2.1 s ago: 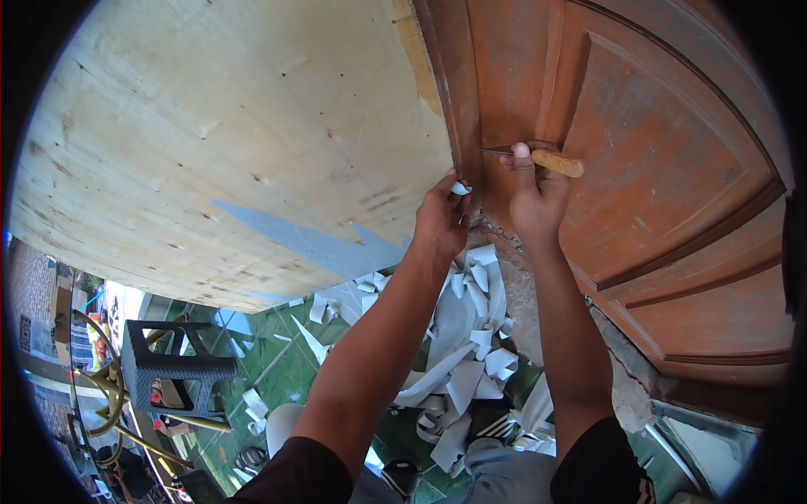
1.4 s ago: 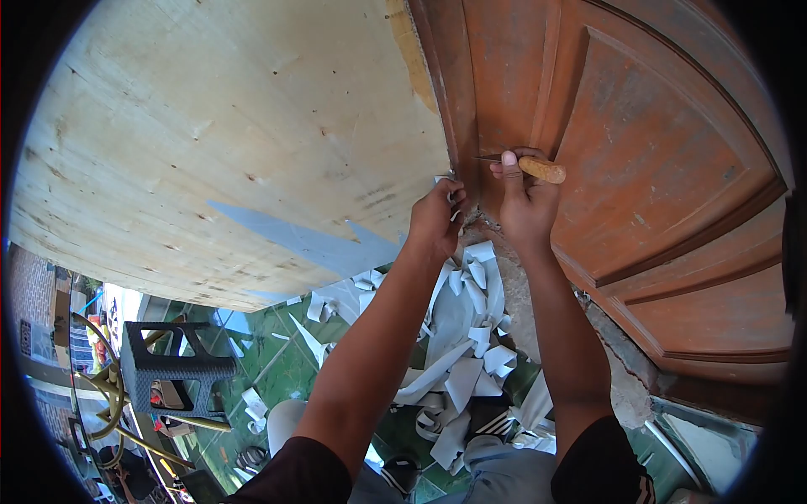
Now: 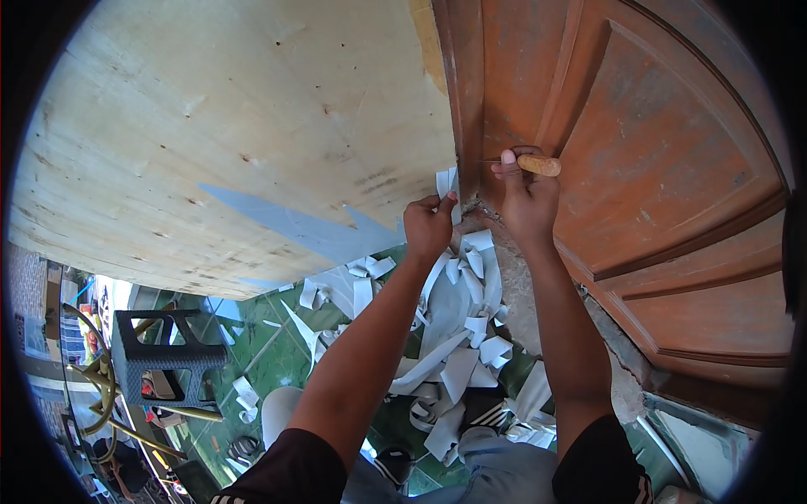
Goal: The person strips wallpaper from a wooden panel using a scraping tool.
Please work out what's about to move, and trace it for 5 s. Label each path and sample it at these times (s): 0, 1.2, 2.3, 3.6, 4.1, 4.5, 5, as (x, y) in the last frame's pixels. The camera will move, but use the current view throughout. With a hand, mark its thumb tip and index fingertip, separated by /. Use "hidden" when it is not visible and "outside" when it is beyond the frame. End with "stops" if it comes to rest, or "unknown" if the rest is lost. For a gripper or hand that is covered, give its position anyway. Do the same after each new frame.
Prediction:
wooden-handled scraper: (528, 163) (532, 166) (504, 156) (494, 157) (484, 167) stops
grey-white wallpaper strip: (446, 185) (448, 188) (414, 325) hidden hidden hidden hidden
left hand: (451, 197)/(450, 207) (448, 196)/(446, 191) (421, 356)/(425, 345) (426, 356)/(436, 353) (430, 372)/(432, 370) (431, 366)/(435, 363) (432, 353)/(435, 341)
right hand: (506, 150)/(505, 160) (512, 156)/(510, 164) (481, 148)/(480, 155) (467, 153)/(470, 159) (460, 163)/(464, 169) stops

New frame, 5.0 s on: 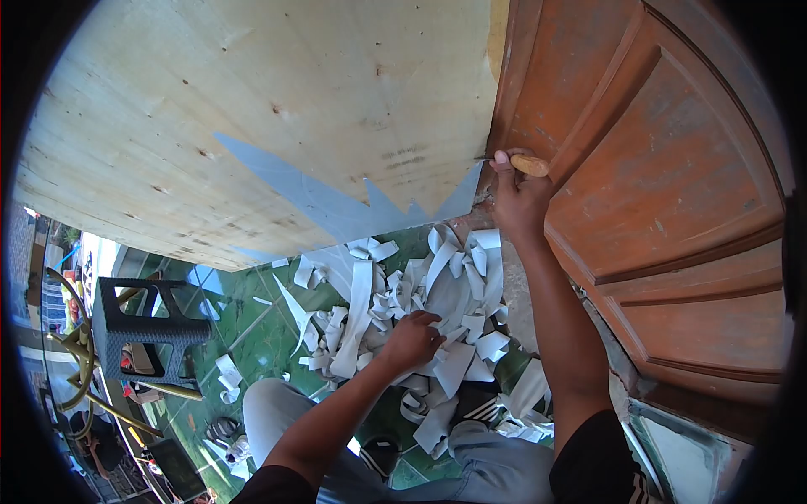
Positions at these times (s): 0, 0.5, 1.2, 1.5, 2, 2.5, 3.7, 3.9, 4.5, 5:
wooden-handled scraper: (518, 161) (519, 167) (562, 179) (531, 171) (519, 172) stops
left hand: (438, 342)/(441, 330) (469, 222)/(464, 212) (484, 163)/(482, 168) (478, 208)/(480, 209) (472, 201)/(459, 195) (478, 176)/(473, 181) (472, 184)/(471, 188) stops
right hand: (499, 152)/(500, 159) (497, 155)/(500, 161) (546, 168)/(541, 172) (512, 159)/(510, 165) (500, 161)/(501, 165) stops

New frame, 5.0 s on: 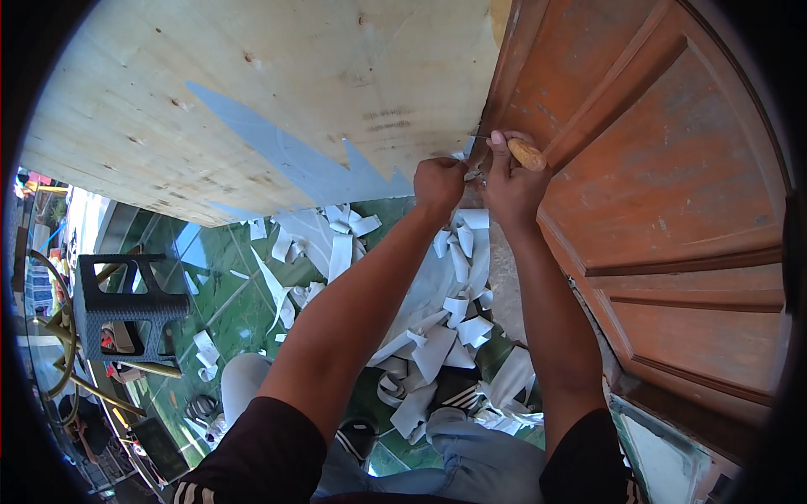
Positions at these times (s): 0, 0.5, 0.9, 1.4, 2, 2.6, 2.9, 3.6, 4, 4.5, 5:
wooden-handled scraper: (517, 149) (517, 153) (557, 167) (553, 174) (549, 177) (543, 182) (534, 174) (499, 113) (485, 145) (462, 152) (483, 172)
grey-white wallpaper strip: (464, 152) (462, 154) (470, 141) (469, 150) (461, 155) (456, 169) (452, 180) (436, 320) hidden hidden hidden
left hand: (467, 163)/(460, 168) (458, 160)/(447, 160) (479, 137)/(478, 147) (474, 155)/(476, 156) (477, 144)/(476, 160) (460, 177)/(464, 189) (453, 196)/(456, 209) (438, 351)/(429, 355) (395, 322)/(409, 309) (436, 320)/(449, 292) (450, 299)/(456, 266)
right hand: (495, 137)/(498, 141) (495, 138)/(498, 143) (539, 148)/(537, 154) (535, 157)/(535, 161) (533, 163)/(532, 169) (527, 172)/(527, 177) (515, 163)/(517, 169) (475, 109)/(480, 118) (461, 143)/(469, 151) (437, 151)/(446, 159) (463, 176)/(470, 182)

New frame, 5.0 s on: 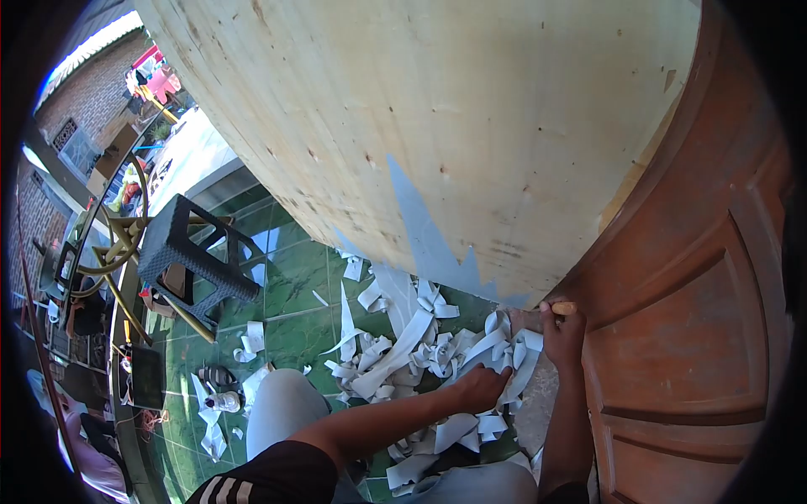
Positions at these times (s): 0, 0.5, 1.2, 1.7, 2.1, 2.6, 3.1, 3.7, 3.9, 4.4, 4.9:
wooden-handled scraper: (557, 309) (546, 313) (410, 195) (368, 149) (362, 150) (357, 147) (389, 116) (403, 87) (407, 82) (421, 89) (415, 103)
left hand: (493, 392)/(508, 369) (486, 368)/(485, 364) (409, 326)/(400, 318) (343, 315)/(360, 300) (235, 297)/(249, 286) (168, 237)/(176, 233) (196, 300)/(211, 290) outside/(293, 7) outside outside (333, 24)/(323, 8)
right hand: (544, 307)/(546, 313) (532, 319)/(538, 318) (388, 177)/(405, 193) (361, 132)/(371, 142) (355, 138)/(364, 144) (351, 133)/(360, 137) (383, 114)/(391, 108) (397, 83)/(405, 87) (401, 79)/(409, 78) (420, 93)/(422, 80) (419, 103)/(420, 91)

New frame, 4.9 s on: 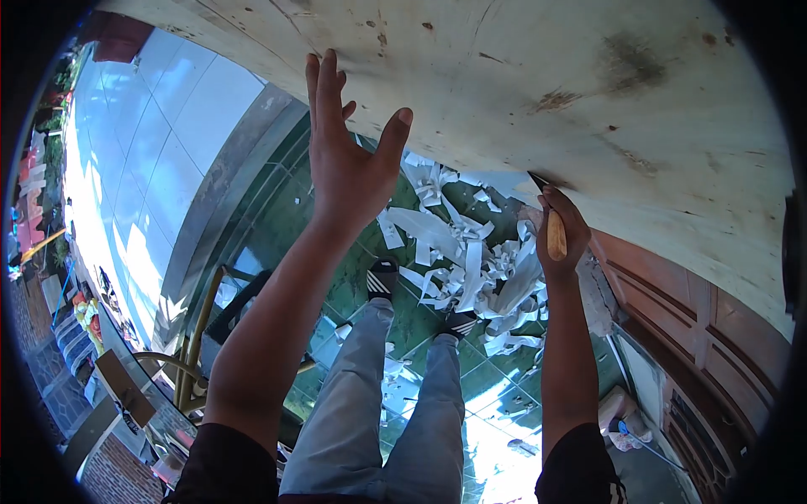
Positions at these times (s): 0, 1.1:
left hand: (406, 113)/(324, 54) (456, 298)/(441, 272)

